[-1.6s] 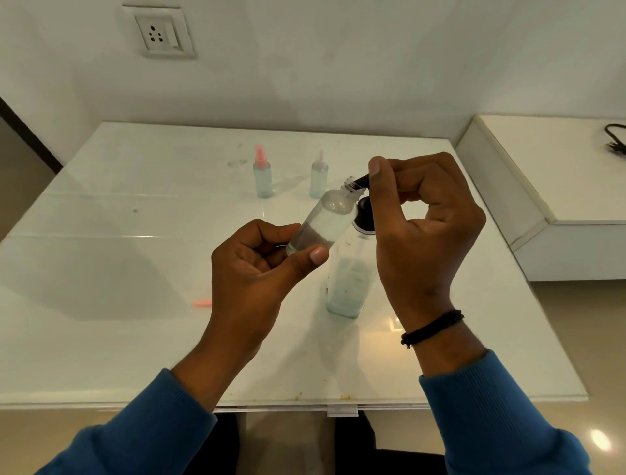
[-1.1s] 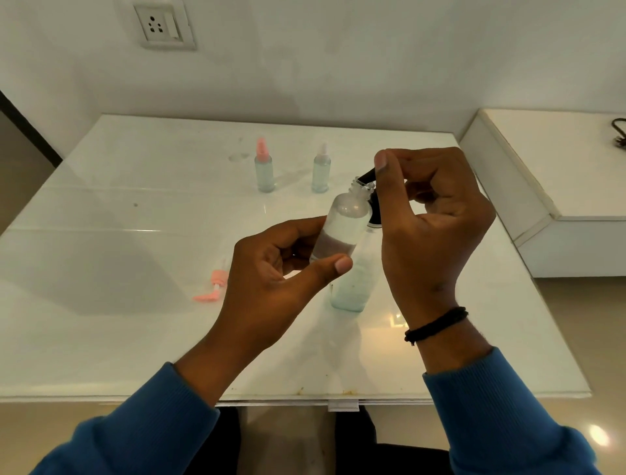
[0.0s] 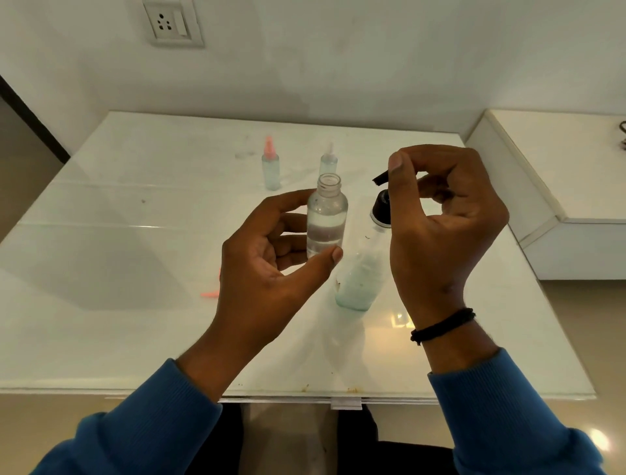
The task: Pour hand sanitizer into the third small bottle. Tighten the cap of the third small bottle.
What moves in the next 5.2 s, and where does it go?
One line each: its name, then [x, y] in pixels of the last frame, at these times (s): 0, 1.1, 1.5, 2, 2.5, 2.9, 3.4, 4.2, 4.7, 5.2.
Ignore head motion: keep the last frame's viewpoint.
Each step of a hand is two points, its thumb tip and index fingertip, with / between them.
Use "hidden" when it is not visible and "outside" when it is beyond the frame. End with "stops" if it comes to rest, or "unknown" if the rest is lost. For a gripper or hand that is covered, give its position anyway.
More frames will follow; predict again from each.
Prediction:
small clear bottle: [327, 217] [211, 230] [211, 230] [200, 212] [188, 202] [218, 207] [236, 151] hidden hidden hidden
pink pump cap with tube: [212, 292] [212, 292] [214, 292] [235, 227] [225, 190] [282, 38] hidden hidden hidden hidden
left hand: [341, 246]/[312, 189] [226, 247]/[201, 217] [228, 246]/[203, 217] [221, 227]/[190, 198] [209, 221]/[175, 181] [242, 239]/[204, 172] [278, 244]/[232, 16] unknown
right hand: [406, 152]/[410, 159] [243, 282]/[222, 269] [234, 292]/[214, 280] [252, 246]/[245, 231] [244, 203]/[241, 186] [302, 68]/[369, 1] unknown

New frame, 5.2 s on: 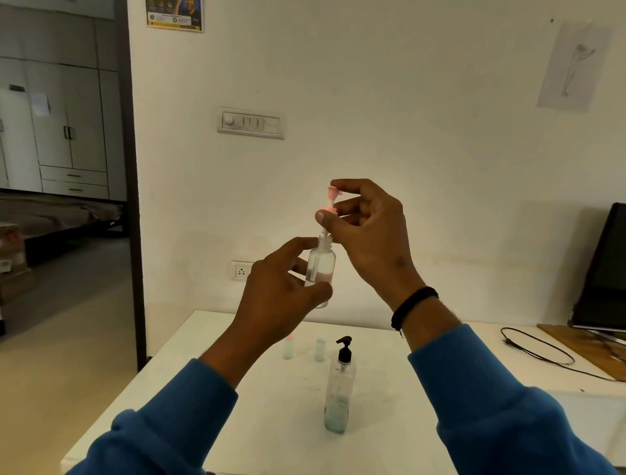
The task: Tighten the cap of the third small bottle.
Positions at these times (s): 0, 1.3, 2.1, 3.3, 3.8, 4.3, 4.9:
small clear bottle: [320, 269] [315, 260] [317, 262] [322, 259] [328, 254] stops
pink pump cap with tube: [331, 207] [325, 218] [324, 223] [330, 220] [333, 216] [337, 215] [339, 214]
left hand: [331, 284]/[320, 241] [329, 272]/[313, 232] [333, 271]/[313, 234] [337, 269]/[322, 230] [344, 260]/[326, 222] [349, 261]/[329, 223] [347, 266]/[329, 227]
right hand: [318, 210]/[333, 184] [314, 221]/[325, 197] [320, 222]/[346, 192] [324, 225]/[337, 209] [333, 212]/[346, 204] [332, 217]/[352, 201] [331, 217]/[360, 220]

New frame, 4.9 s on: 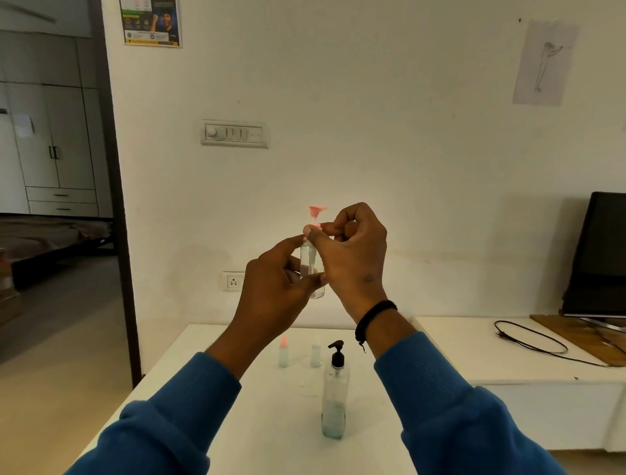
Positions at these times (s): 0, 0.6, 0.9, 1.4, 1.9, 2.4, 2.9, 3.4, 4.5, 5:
small clear bottle: [311, 261] [293, 288] [272, 330] [251, 377] [252, 354] stops
pink pump cap with tube: [315, 220] [301, 252] [274, 306] [253, 357] [252, 341] stops
large sanitizer bottle with black pump: [335, 396] [335, 396] [335, 396] [335, 396] [335, 396] [335, 396] [335, 396] [335, 396] [353, 370] [353, 340]
left hand: [326, 272]/[307, 233] [307, 300]/[293, 266] [287, 336]/[274, 310] [257, 380]/[252, 363] [252, 354]/[254, 348] [251, 355]/[254, 345] [268, 386]/[265, 375] [319, 401]/[313, 381] [359, 390]/[349, 377] [344, 365]/[340, 350]
right hand: [307, 224]/[334, 225] [293, 255]/[305, 248] [272, 306]/[281, 309] [253, 365]/[257, 364] [251, 352]/[257, 348] [255, 352]/[261, 346] [262, 375]/[267, 367] [318, 389]/[319, 384] [345, 383]/[359, 381] [347, 354]/[358, 352]

